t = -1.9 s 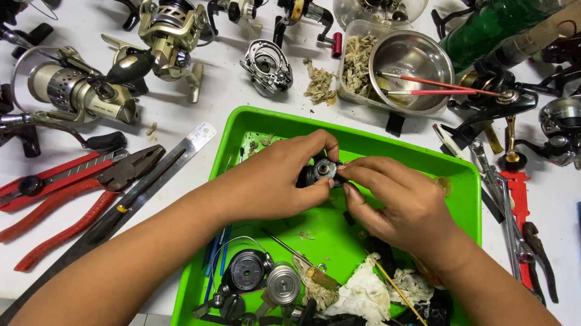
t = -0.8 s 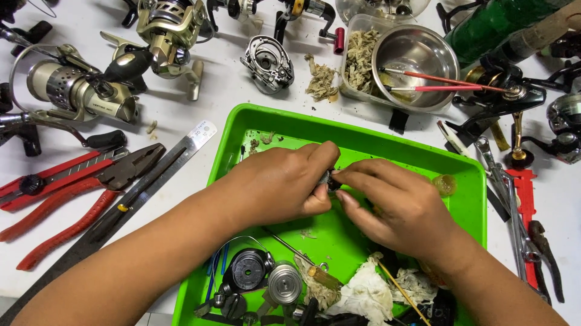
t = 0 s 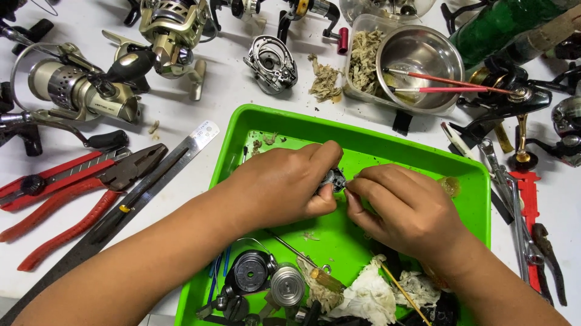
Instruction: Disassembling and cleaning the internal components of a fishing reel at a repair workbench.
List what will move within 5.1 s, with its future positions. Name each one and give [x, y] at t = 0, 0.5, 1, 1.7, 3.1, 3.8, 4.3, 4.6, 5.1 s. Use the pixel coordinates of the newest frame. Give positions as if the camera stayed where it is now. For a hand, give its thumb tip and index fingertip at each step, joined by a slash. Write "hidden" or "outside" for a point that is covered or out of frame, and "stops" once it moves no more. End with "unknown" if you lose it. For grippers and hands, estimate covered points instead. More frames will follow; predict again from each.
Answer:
black fishing reel body with exposed gear: [333, 179] [331, 180] [331, 179] [337, 181] [336, 182] [332, 181] [334, 185] [335, 187] [332, 192]
left hand: [330, 187]/[323, 167] [328, 190]/[320, 166] [327, 190]/[320, 167] [335, 194]/[328, 171] [336, 195]/[329, 171] [334, 193]/[332, 164] [334, 196]/[330, 172] [332, 198]/[328, 175] [332, 207]/[325, 181]
right hand: [349, 183]/[351, 188] [339, 199]/[346, 194] [342, 193]/[342, 187] [346, 194]/[354, 167] [350, 188]/[354, 177] [351, 191]/[351, 180] [352, 190]/[355, 187] [350, 194]/[353, 187] [344, 199]/[358, 199]

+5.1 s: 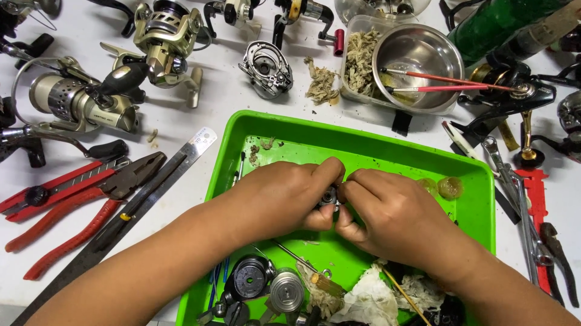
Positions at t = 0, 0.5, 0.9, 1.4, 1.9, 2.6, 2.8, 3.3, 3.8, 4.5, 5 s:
black fishing reel body with exposed gear: [329, 197] [328, 194] [326, 190] [324, 174] [335, 136] [333, 153] [333, 162] [337, 183] [336, 187] [333, 187] [336, 191]
thin wooden stick with a stained tip: hidden hidden hidden [317, 216] [317, 216] [311, 227] [331, 223] [418, 204] [412, 228] [410, 233] [435, 214]
left hand: [329, 211]/[321, 185] [330, 212]/[332, 175] [332, 208]/[334, 166] [328, 186]/[338, 161] [337, 137]/[356, 119] [339, 179]/[353, 133] [338, 187]/[354, 142] [340, 209]/[356, 165] [337, 215]/[357, 169] [334, 215]/[354, 173] [334, 217]/[361, 176]
right hand: [340, 204]/[354, 203] [346, 202]/[352, 198] [346, 201]/[347, 189] [422, 263]/[416, 250] [394, 234]/[394, 225] [339, 224]/[341, 226] [387, 236]/[375, 214] [382, 214]/[388, 210] [377, 230]/[381, 223] [377, 234]/[383, 233] [385, 214]/[403, 210]

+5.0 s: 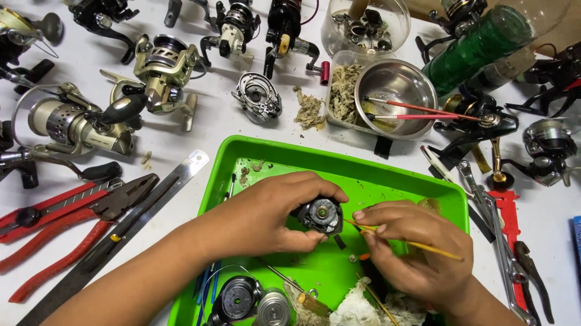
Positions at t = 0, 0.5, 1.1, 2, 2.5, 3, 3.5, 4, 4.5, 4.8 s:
thin wooden stick with a stained tip: [405, 240] [387, 257] [397, 235] [378, 265] [379, 272] [391, 251] [376, 256] [388, 248] [383, 260] [384, 269]
left hand: [320, 240]/[344, 201] [325, 239]/[344, 202] [323, 237]/[344, 200] [318, 236]/[343, 201] [320, 234]/[339, 194] [325, 238]/[338, 195] [319, 241]/[330, 209] [321, 245]/[331, 207] [319, 241]/[330, 204] [320, 238]/[332, 202]
right hand: [366, 236]/[382, 233] [355, 247]/[360, 242] [362, 234]/[369, 233] [347, 257]/[358, 257] [352, 263]/[352, 255] [352, 242]/[367, 240] [345, 246]/[353, 244] [355, 245]/[366, 243] [349, 253]/[361, 252] [349, 258]/[357, 254]

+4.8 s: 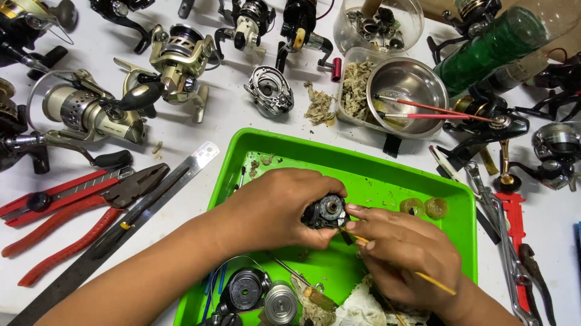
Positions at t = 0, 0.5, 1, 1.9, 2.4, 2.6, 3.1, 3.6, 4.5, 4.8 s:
black fishing reel body with exposed gear: [327, 212] [330, 216] [329, 218] [329, 215] [328, 214] [327, 213] [327, 211] [324, 207] [321, 198] [323, 201]
thin wooden stick with a stained tip: [399, 262] [415, 252] [411, 265] [423, 253] [403, 249] [405, 245] [402, 249] [403, 239] [416, 245] [407, 235]
left hand: [330, 233]/[343, 197] [334, 241]/[348, 200] [331, 241]/[347, 202] [339, 238]/[350, 198] [339, 235]/[346, 199] [341, 236]/[345, 199] [341, 237]/[343, 196] [339, 234]/[341, 192] [339, 223]/[335, 182] [338, 224]/[338, 184]
right hand: [359, 252]/[369, 249] [372, 241]/[387, 243] [369, 254]/[380, 253] [378, 239]/[396, 241] [364, 231]/[378, 232] [367, 230]/[384, 234] [364, 234]/[380, 237] [367, 229]/[383, 230] [373, 234]/[396, 236] [370, 223]/[385, 228]

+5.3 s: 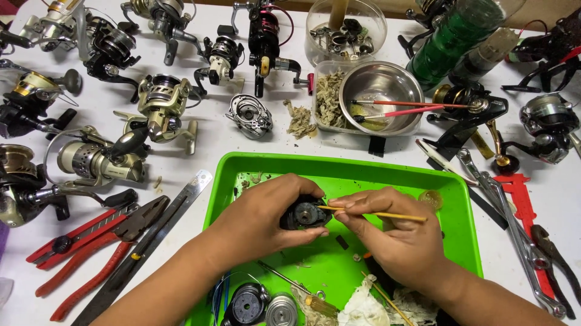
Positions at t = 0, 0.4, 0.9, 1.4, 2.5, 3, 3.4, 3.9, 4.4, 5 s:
black fishing reel body with exposed gear: [305, 215] [304, 214] [303, 212] [304, 212] [303, 212] [302, 209] [304, 212] [304, 209] [301, 206] [299, 204]
thin wooden stick with a stained tip: [372, 213] [372, 227] [375, 225] [371, 240] [364, 248] [380, 243] [369, 240] [375, 235] [381, 226] [361, 230]
left hand: [323, 233]/[317, 197] [322, 234]/[315, 196] [322, 232]/[315, 194] [321, 229]/[314, 193] [321, 234]/[316, 197] [321, 234]/[316, 194] [320, 236]/[320, 195] [322, 239]/[321, 192] [318, 234]/[316, 194] [302, 197]/[319, 192]
right hand: [340, 220]/[352, 216] [335, 226]/[349, 226] [342, 221]/[354, 223] [335, 231]/[346, 231] [334, 242]/[339, 236] [343, 235]/[351, 231] [337, 232]/[337, 227] [343, 228]/[345, 224] [350, 221]/[346, 216] [331, 232]/[331, 225]

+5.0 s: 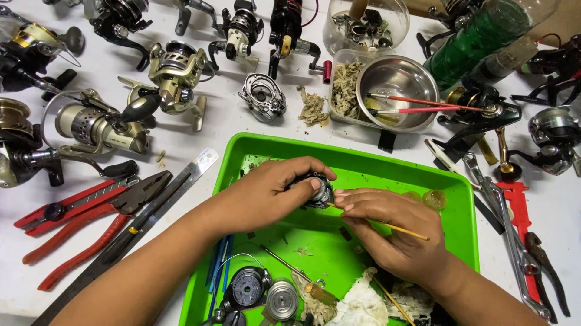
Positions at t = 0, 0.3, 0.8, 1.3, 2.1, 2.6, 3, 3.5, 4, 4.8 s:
black fishing reel body with exposed gear: [312, 190] [313, 191] [314, 191] [314, 192] [316, 193] [314, 189] [316, 190] [321, 204] [348, 197] [345, 197]
thin wooden stick with a stained tip: [378, 221] [373, 223] [372, 223] [368, 224] [373, 223] [412, 195] [364, 266] stops
left hand: [318, 184]/[333, 181] [320, 183]/[333, 180] [321, 185]/[334, 179] [320, 187]/[335, 177] [320, 186]/[335, 178] [323, 222]/[324, 167] [324, 218]/[325, 172] [332, 210]/[336, 154] [314, 194]/[320, 182] [313, 196]/[312, 187]
right hand: [345, 221]/[346, 214] [342, 223]/[343, 216] [343, 219]/[345, 214] [339, 221]/[342, 216] [345, 217]/[351, 215] [402, 195]/[407, 164] [371, 249]/[367, 193] [322, 222]/[318, 186] [341, 216]/[344, 179] [339, 216]/[340, 178]

